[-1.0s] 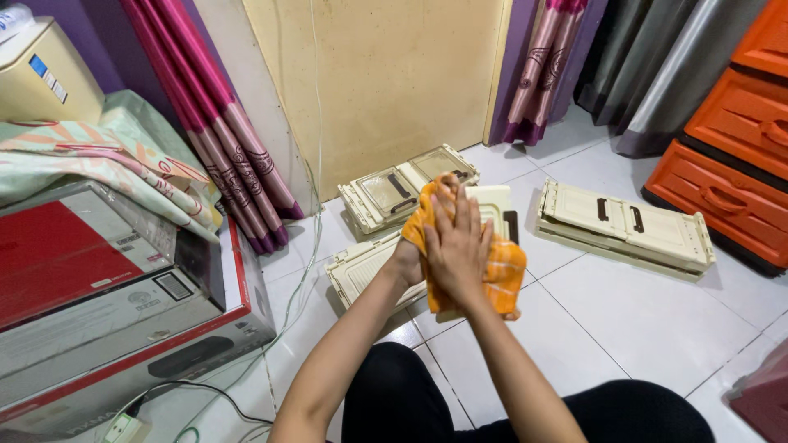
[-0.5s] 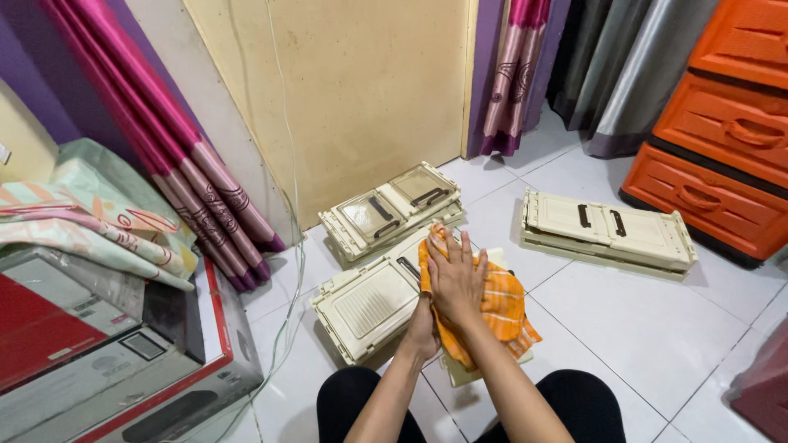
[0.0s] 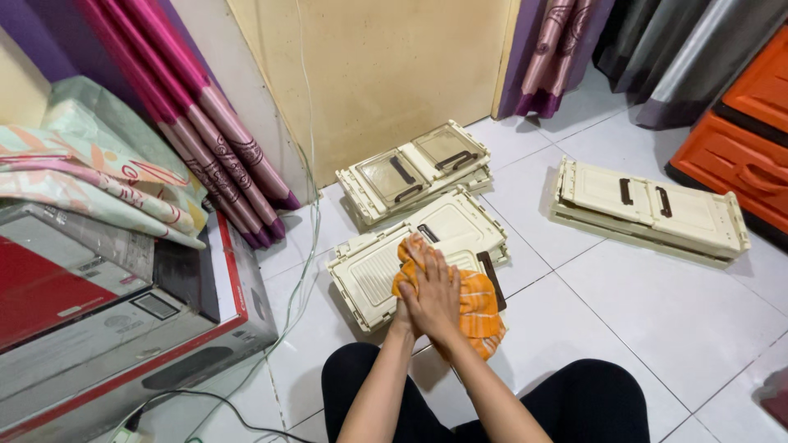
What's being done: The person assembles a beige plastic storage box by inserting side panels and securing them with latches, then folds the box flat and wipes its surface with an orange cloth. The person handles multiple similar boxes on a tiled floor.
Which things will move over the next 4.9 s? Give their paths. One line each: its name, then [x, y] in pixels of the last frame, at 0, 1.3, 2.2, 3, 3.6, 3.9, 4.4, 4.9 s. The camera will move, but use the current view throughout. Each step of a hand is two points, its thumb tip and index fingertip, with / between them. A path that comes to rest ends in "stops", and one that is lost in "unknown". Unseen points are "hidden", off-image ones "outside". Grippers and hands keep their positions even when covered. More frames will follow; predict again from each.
orange cloth: [465, 303] [474, 316] [531, 276] [455, 322] [455, 307] [463, 306] [439, 308] [441, 293]
small beige panel with brown latch: [456, 293] [447, 300] [467, 301] [465, 286] [469, 289] [472, 291] [450, 283] [454, 283]
left hand: [405, 271]/[427, 256] [403, 275]/[429, 268] [442, 299]/[448, 279] [399, 278]/[438, 280] [391, 282]/[432, 269] [398, 283]/[438, 271] [369, 283]/[413, 269] [381, 284]/[435, 273]
right hand: [405, 283]/[418, 257] [471, 274]/[484, 277] [559, 243]/[588, 229] [427, 335]/[420, 305] [415, 297]/[415, 271] [424, 281]/[433, 260] [402, 318]/[406, 299] [408, 282]/[410, 266]

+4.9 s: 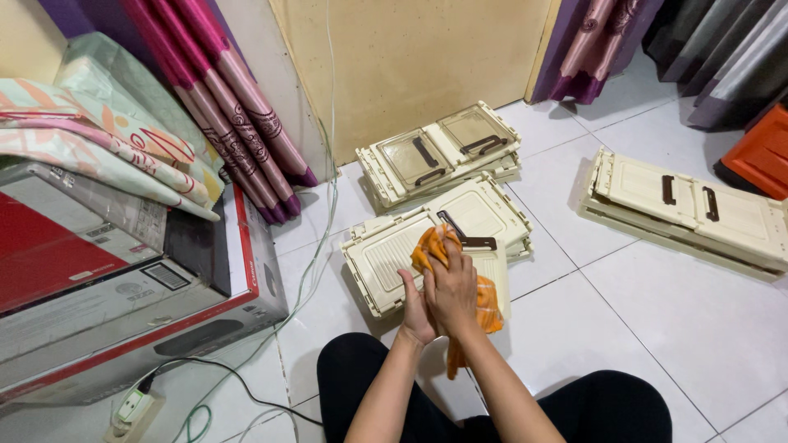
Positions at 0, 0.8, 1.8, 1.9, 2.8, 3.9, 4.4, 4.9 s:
orange cloth: [461, 285] [457, 307] [469, 304] [469, 304] [467, 356] [485, 361] [487, 314] [505, 299]
small beige panel with brown latch: [474, 276] [460, 257] [455, 254] [455, 254] [466, 261] [461, 265] [482, 273] [475, 280]
left hand: [398, 270]/[455, 263] [411, 262]/[433, 259] [421, 267]/[428, 255] [425, 267]/[432, 257] [416, 266]/[441, 258] [408, 267]/[433, 259] [422, 272]/[449, 270] [447, 282]/[451, 273]
right hand: [427, 271]/[430, 254] [456, 329]/[443, 310] [466, 319]/[454, 296] [472, 323]/[458, 300] [458, 325]/[454, 306] [457, 328]/[444, 306] [456, 299]/[448, 282] [459, 275]/[453, 255]

